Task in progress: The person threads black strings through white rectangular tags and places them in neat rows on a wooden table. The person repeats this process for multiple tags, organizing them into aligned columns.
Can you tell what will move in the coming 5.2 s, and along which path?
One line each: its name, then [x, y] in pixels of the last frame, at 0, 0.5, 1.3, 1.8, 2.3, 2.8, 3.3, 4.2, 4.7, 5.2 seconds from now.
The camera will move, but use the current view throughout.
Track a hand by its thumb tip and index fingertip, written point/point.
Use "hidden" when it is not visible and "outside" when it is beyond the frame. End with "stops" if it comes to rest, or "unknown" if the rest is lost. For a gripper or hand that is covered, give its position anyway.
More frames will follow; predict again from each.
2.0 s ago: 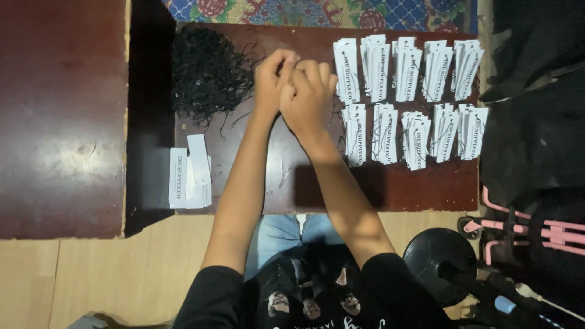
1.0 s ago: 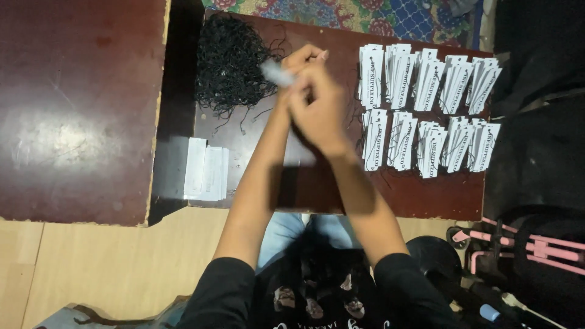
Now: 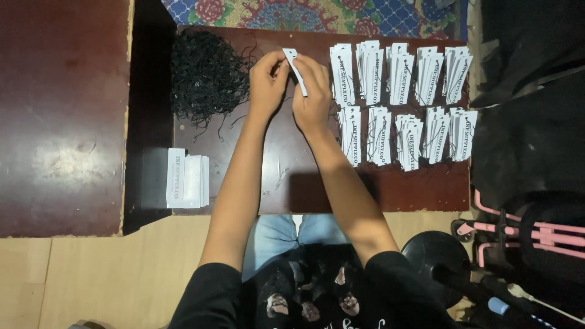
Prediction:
white printed tag: [295, 71] [298, 72] [289, 80] [296, 86] [275, 66] [271, 62] [277, 60] [478, 138] [465, 133] [460, 134]
thin black string: [284, 60] [291, 59] [292, 62] [302, 68] [272, 73] [263, 56] [270, 52] [398, 103] [465, 130] [462, 130]
left hand: [285, 62]/[293, 59] [288, 61]/[296, 57] [284, 59]/[293, 63] [296, 64]/[302, 70] [264, 50]/[268, 51] [256, 50]/[261, 45] [263, 48]/[268, 47] [253, 39]/[272, 44] [253, 40]/[271, 45] [227, 43]/[252, 45]
right hand: [308, 79]/[294, 62] [309, 79]/[296, 64] [295, 72]/[296, 61] [307, 71]/[304, 74] [290, 116]/[286, 116] [274, 84]/[282, 69] [282, 80]/[285, 67] [457, 163]/[469, 153] [435, 157]/[444, 148] [397, 124]/[403, 117]

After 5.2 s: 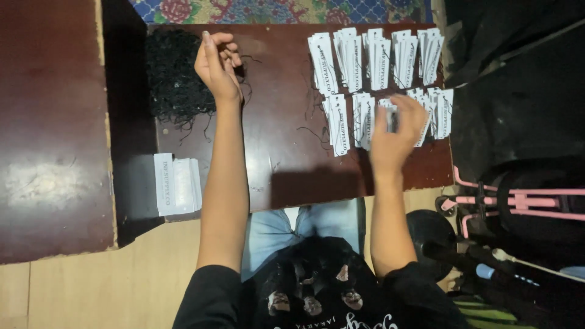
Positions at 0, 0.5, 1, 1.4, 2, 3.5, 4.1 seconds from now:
white printed tag: hidden hidden [181, 182] [181, 182] [181, 182] [183, 183] [197, 119]
thin black string: hidden [242, 61] [240, 66] [259, 69] [256, 52] [264, 60] [260, 57]
left hand: [205, 39]/[231, 39] [186, 42]/[216, 43] [198, 39]/[224, 46] [247, 44]/[258, 74] [252, 43]/[262, 45] [267, 53]/[268, 60] [264, 51]/[265, 52]
right hand: [383, 106]/[388, 98] [254, 75]/[249, 65] [247, 63]/[252, 70] [275, 57]/[271, 60] [262, 53]/[263, 61] [184, 192]/[180, 153] [210, 122]/[205, 90]

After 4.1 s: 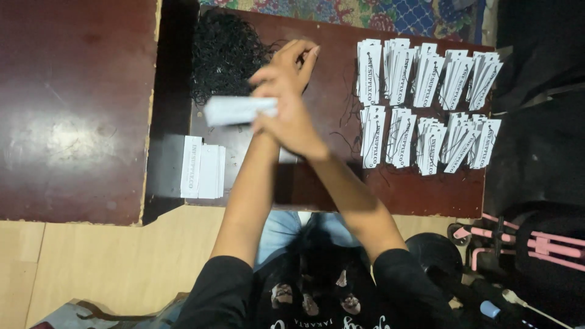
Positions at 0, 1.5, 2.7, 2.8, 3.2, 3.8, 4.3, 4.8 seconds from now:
white printed tag: [241, 110] [341, 65] [303, 52] [309, 53] [323, 55] [568, 22] [509, 70] [512, 61]
thin black string: [311, 55] [327, 53] [285, 60] [288, 49] [303, 47] hidden hidden hidden
left hand: [316, 49]/[316, 51] [324, 51]/[330, 49] [269, 32]/[275, 27] [276, 31]/[282, 29] [294, 35]/[297, 35] [276, 25]/[298, 34] stops
right hand: [253, 114]/[255, 81] [337, 59]/[330, 48] [300, 88]/[302, 81] [297, 79]/[307, 64] [306, 71]/[310, 58] [491, 54]/[511, 42] [450, 96]/[461, 97] [451, 78]/[470, 84]

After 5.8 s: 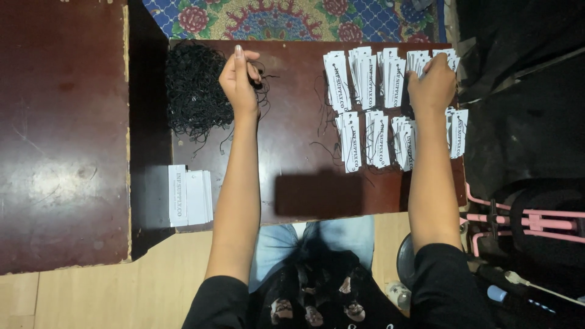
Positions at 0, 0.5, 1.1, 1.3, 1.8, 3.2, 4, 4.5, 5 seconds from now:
white printed tag: [451, 58] [447, 78] stops
white printed tag: hidden hidden hidden hidden [192, 197] [192, 197] [192, 197] [192, 194] [229, 120]
thin black string: hidden hidden [259, 84] [256, 95] [271, 84] [275, 96] [285, 79] [275, 73] [275, 69]
left hand: [237, 52]/[259, 58] [237, 52]/[258, 58] [209, 59]/[238, 67] [203, 65]/[237, 69] [261, 65]/[273, 88] [201, 65]/[211, 62] [290, 74]/[290, 84] [277, 68]/[280, 77] [277, 72]/[273, 81]
right hand: [413, 73]/[427, 72] [423, 53]/[439, 61] [268, 86]/[265, 72] [263, 101]/[258, 100] [279, 79]/[275, 76] [298, 93]/[295, 101] [192, 186]/[190, 162] [197, 189]/[195, 168] [238, 110]/[236, 95]

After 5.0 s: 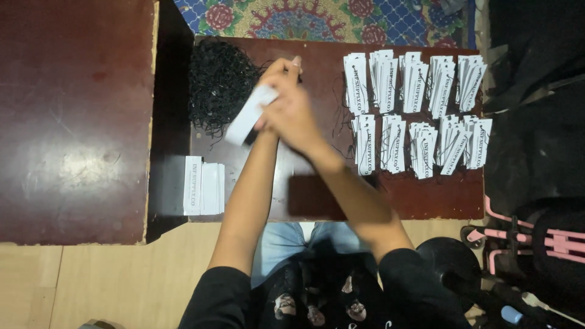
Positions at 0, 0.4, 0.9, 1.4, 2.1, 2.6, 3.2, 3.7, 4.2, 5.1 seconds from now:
white printed tag: [250, 114] [318, 65] [322, 79] [326, 77] [321, 79] [321, 81] [306, 82] [289, 69] [286, 69] [309, 56]
thin black string: [298, 67] [298, 64] [300, 60] [313, 66] [310, 68] [312, 69] [308, 73] [279, 81] [274, 65] [300, 52]
left hand: [301, 70]/[295, 78] [292, 59]/[298, 63] [300, 62]/[305, 64] [309, 69]/[313, 63] [308, 71]/[314, 64] [311, 72]/[317, 65] [294, 64]/[300, 67] [268, 57]/[273, 55] [264, 56]/[272, 54] [265, 53]/[283, 52]
right hand: [260, 105]/[259, 91] [323, 75]/[327, 79] [319, 77]/[316, 72] [319, 73]/[322, 67] [317, 74]/[316, 68] [316, 75]/[317, 65] [317, 79]/[314, 79] [278, 130]/[278, 132] [287, 92]/[292, 78] [304, 82]/[310, 75]

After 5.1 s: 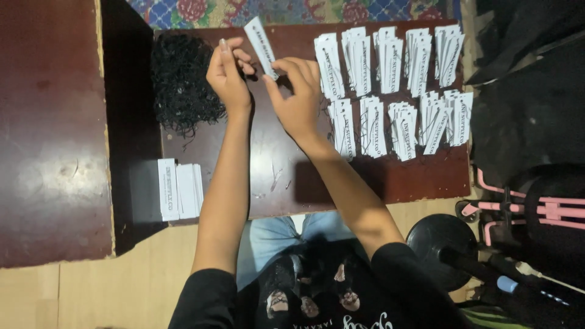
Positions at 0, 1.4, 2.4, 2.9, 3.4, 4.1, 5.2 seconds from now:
white printed tag: [261, 48] [452, 45] [453, 43] [447, 35] [442, 60] stops
left hand: [222, 46]/[243, 43] [245, 43]/[258, 49] [241, 43]/[255, 50] [240, 43]/[254, 49] [210, 53]/[230, 56] [207, 55]/[227, 63] [246, 53]/[254, 73]
right hand: [267, 74]/[272, 66] [415, 76]/[432, 71] [412, 67]/[428, 71] [415, 54]/[433, 57] [253, 112]/[246, 85] [247, 106]/[238, 99] [260, 79]/[262, 83]

